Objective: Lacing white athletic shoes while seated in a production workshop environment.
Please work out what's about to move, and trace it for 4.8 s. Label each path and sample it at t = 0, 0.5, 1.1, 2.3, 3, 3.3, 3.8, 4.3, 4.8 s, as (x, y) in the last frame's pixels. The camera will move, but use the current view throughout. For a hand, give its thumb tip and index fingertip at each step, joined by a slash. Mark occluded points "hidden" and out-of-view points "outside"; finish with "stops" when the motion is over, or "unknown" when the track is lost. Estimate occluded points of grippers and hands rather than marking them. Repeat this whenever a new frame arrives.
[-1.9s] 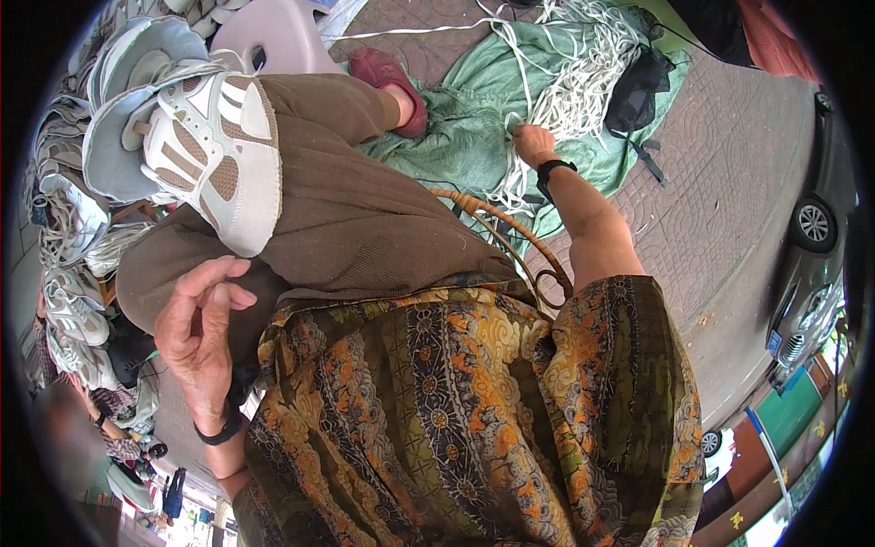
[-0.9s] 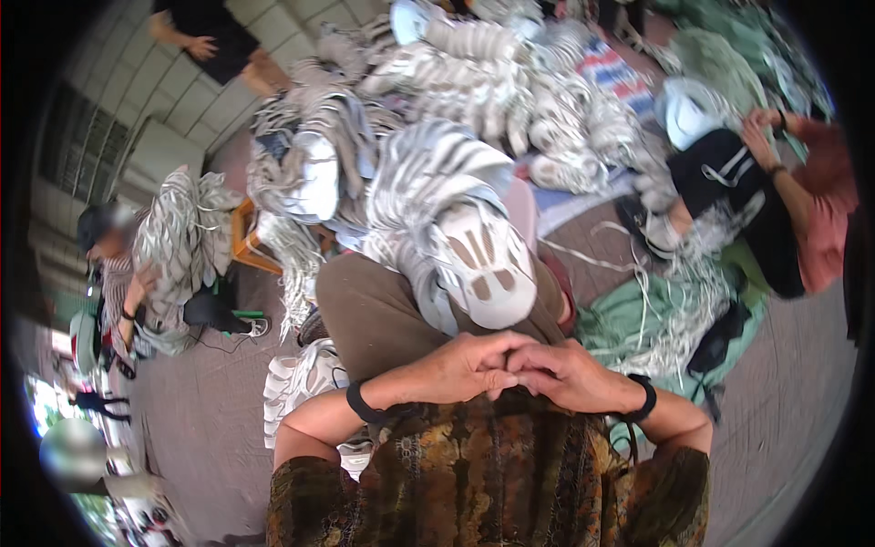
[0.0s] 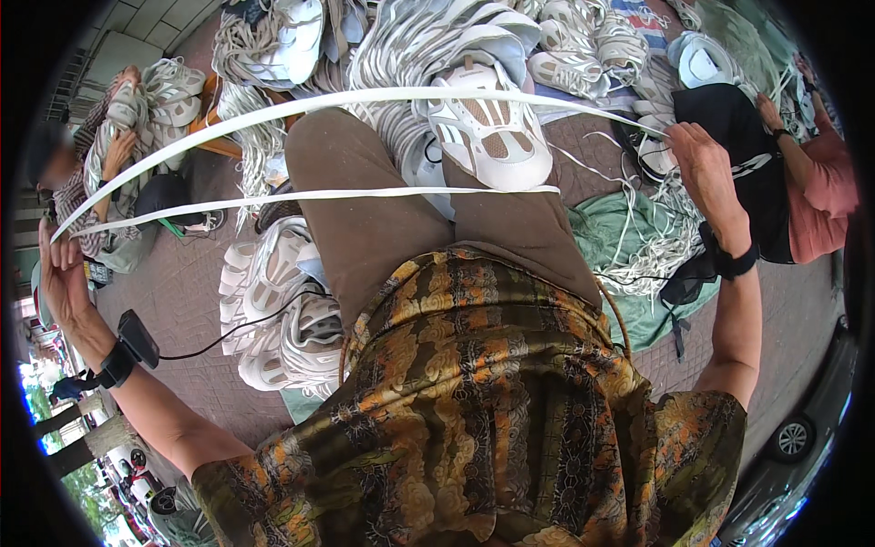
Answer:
white flat shoelace: (342, 98) (354, 187) (411, 267) (417, 276) (417, 276) (412, 273) (453, 122) (477, 131) (486, 129)
left hand: (49, 243)/(51, 215) (54, 281)/(59, 239) (476, 127)/(468, 115) (486, 139)/(469, 121) (476, 127)/(466, 129) (472, 127)/(458, 134) (148, 244)/(148, 249) (155, 294)/(153, 290) (429, 160)/(438, 140)
right hand: (673, 139)/(673, 135) (643, 124)/(637, 117) (504, 116)/(505, 112) (511, 120)/(500, 111) (510, 123)/(500, 115) (503, 105)/(497, 112) (711, 75)/(706, 85) (679, 140)/(678, 140) (556, 150)/(550, 133)

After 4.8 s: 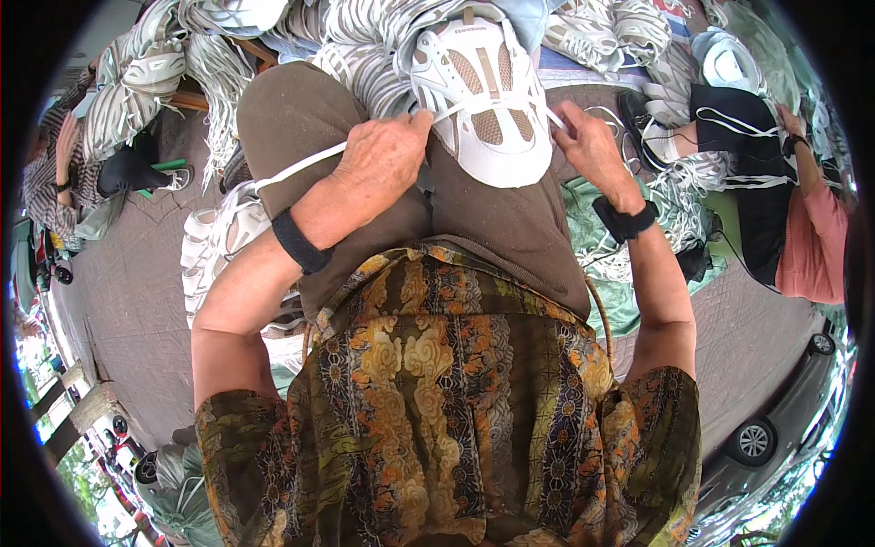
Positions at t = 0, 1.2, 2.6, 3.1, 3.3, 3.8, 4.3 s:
left hand: (417, 135)/(430, 112) (105, 291)/(105, 287) (128, 374)/(132, 368) (108, 294)/(106, 281) (195, 177)/(197, 155) (456, 110)/(469, 109) unknown
right hand: (559, 129)/(556, 110) (762, 272)/(763, 265) (766, 339)/(765, 336) (775, 268)/(771, 251) (655, 149)/(649, 132) (537, 109)/(542, 109) (531, 102)/(529, 100)

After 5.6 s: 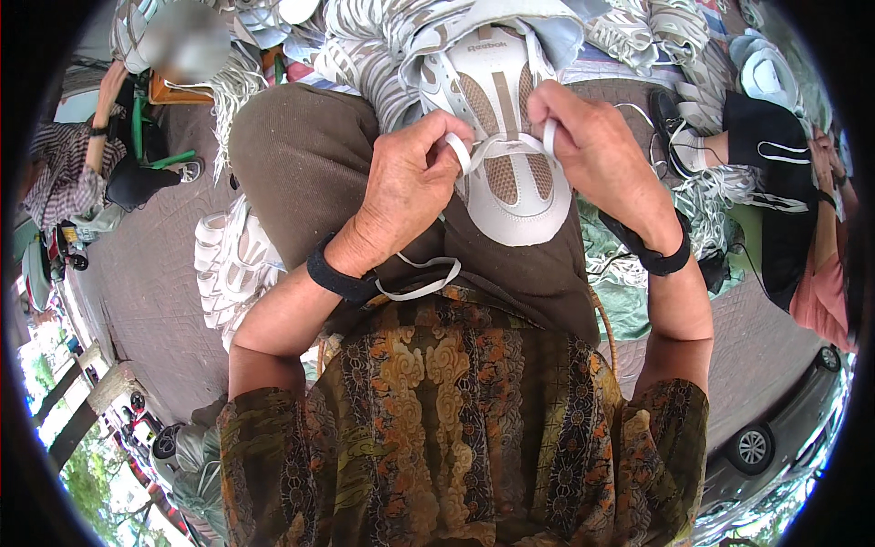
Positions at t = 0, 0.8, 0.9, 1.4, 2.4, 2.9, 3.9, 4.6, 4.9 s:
white flat shoelace: (503, 144) (521, 145) (520, 145) (489, 155) (486, 151) (505, 146) stops
left hand: (452, 151)/(464, 142) (495, 157)/(503, 123) (499, 152)/(508, 118) (466, 124)/(489, 105) (470, 143)/(464, 128) (485, 153)/(470, 131) (495, 140)/(482, 125) (479, 124)/(475, 121) (483, 123)/(483, 113)
right hand: (563, 123)/(548, 114) (574, 149)/(553, 138) (558, 146)/(547, 135) (570, 135)/(551, 127) (556, 142)/(545, 122) (551, 150)/(525, 123) (552, 158)/(566, 120) (534, 119)/(552, 113) (536, 114)/(554, 111)

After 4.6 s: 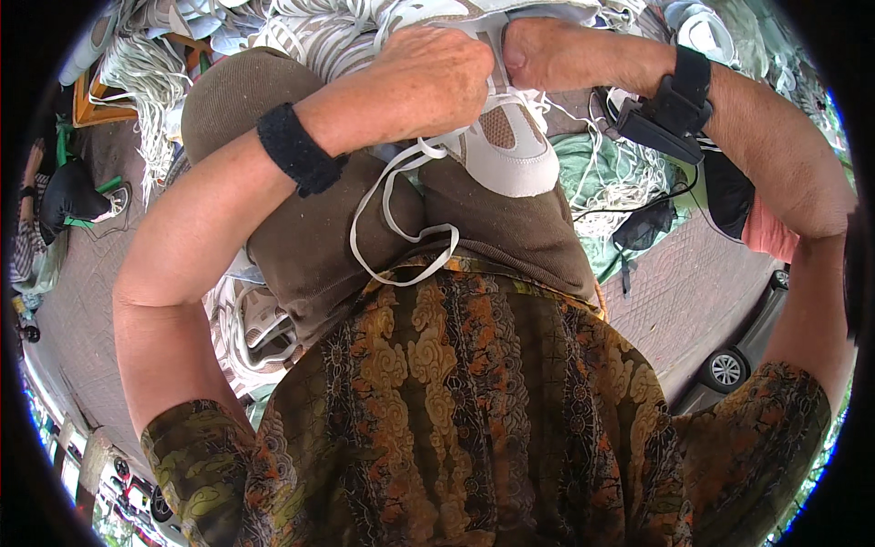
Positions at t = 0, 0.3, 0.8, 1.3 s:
white flat shoelace: (485, 104) (479, 107) (468, 101) (464, 102)
left hand: (465, 83)/(456, 82) (463, 83)/(457, 76) (464, 70)/(455, 70) (439, 87)/(434, 86)
right hand: (513, 78)/(528, 73) (515, 73)/(531, 71) (494, 48)/(494, 49) (481, 51)/(483, 47)

